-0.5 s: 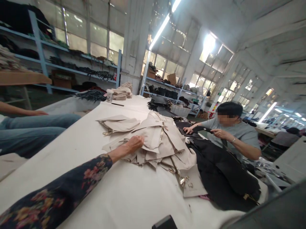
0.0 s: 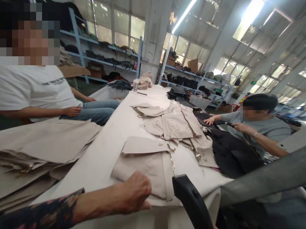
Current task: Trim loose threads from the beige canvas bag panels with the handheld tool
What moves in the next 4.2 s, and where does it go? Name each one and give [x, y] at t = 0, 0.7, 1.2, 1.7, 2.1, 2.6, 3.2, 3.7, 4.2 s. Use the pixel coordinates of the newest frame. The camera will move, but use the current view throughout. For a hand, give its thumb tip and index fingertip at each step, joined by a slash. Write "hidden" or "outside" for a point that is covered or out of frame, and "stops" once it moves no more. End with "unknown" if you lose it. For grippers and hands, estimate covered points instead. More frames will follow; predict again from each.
black handheld thread trimmer: hidden [167, 170] [178, 156] [163, 157] [164, 152] [161, 155] [216, 217] outside outside
beige canvas bag panel: [144, 165] [141, 172] [143, 181] [140, 181] [144, 181] [142, 183] [147, 179] stops
left hand: [147, 196]/[144, 189] [151, 150]/[148, 154] [150, 153]/[153, 154] [149, 150]/[154, 149] [148, 150]/[156, 147] [149, 152]/[156, 149] [152, 169]/[159, 161] [154, 189]/[158, 180] [154, 190]/[158, 180]

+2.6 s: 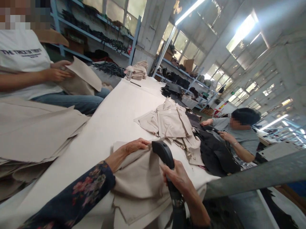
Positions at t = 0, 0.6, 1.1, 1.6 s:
black handheld thread trimmer: [164, 156] [213, 214] [188, 227] outside
beige canvas bag panel: [140, 183] [146, 179] [143, 177] [143, 177]
left hand: [148, 151]/[155, 148] [152, 169]/[158, 161] [151, 189]/[155, 179] [151, 189]/[155, 179]
right hand: [161, 162]/[164, 169] outside outside outside

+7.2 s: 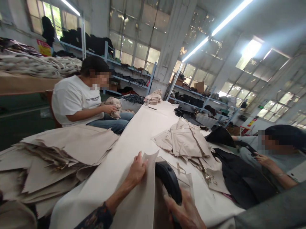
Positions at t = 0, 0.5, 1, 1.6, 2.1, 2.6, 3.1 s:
black handheld thread trimmer: [169, 180] [181, 177] [175, 186] [173, 175] [186, 172] [222, 224] [205, 193]
beige canvas bag panel: [149, 197] [154, 202] [152, 205] [145, 212] [145, 219] [158, 215] [160, 216]
left hand: [148, 159]/[146, 155] [158, 172]/[151, 166] [150, 170]/[153, 170] [150, 171]/[153, 164] [150, 169]/[152, 161] [154, 169]/[158, 164] [156, 170]/[160, 166]
right hand: [166, 193]/[168, 197] [176, 188]/[179, 201] [173, 199]/[175, 207] [168, 188]/[171, 197] [184, 182]/[186, 193] outside [202, 201]/[205, 211]

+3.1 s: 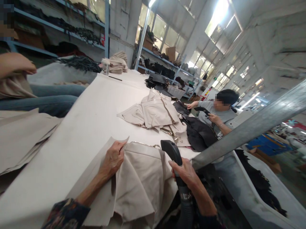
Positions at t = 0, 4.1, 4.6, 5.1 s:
black handheld thread trimmer: [173, 153] hidden hidden [114, 187]
beige canvas bag panel: [134, 183] [111, 185] [118, 172] [117, 182]
left hand: [124, 147]/[130, 142] [76, 187]/[81, 195] [79, 176]/[88, 174] [76, 170]/[87, 170]

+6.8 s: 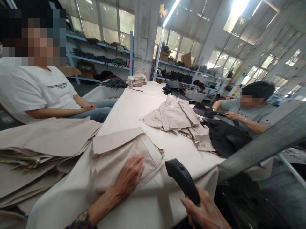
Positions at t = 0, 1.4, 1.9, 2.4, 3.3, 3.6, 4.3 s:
black handheld thread trimmer: [182, 178] [190, 179] [178, 175] [164, 171] hidden hidden [183, 155]
beige canvas bag panel: [125, 156] [125, 155] [136, 160] [134, 183] [135, 150] stops
left hand: [143, 166]/[145, 162] [150, 166]/[153, 159] [142, 126]/[144, 127] [141, 151]/[147, 144] [124, 135]/[126, 129] [123, 140]/[125, 137] [134, 153]/[135, 146]
right hand: [184, 199]/[186, 204] [188, 197]/[196, 213] unknown

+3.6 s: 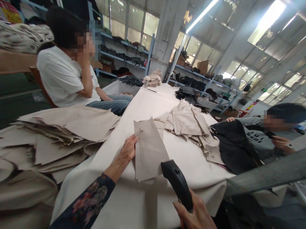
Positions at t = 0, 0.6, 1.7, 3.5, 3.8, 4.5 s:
black handheld thread trimmer: hidden [197, 162] hidden hidden hidden [151, 162]
beige canvas bag panel: [149, 149] [152, 149] [152, 148] [141, 163] [140, 170] [135, 185]
left hand: [142, 137]/[143, 134] [151, 150]/[151, 144] [151, 151]/[151, 145] [135, 150]/[137, 137] [131, 159]/[137, 145] [127, 167]/[139, 153]

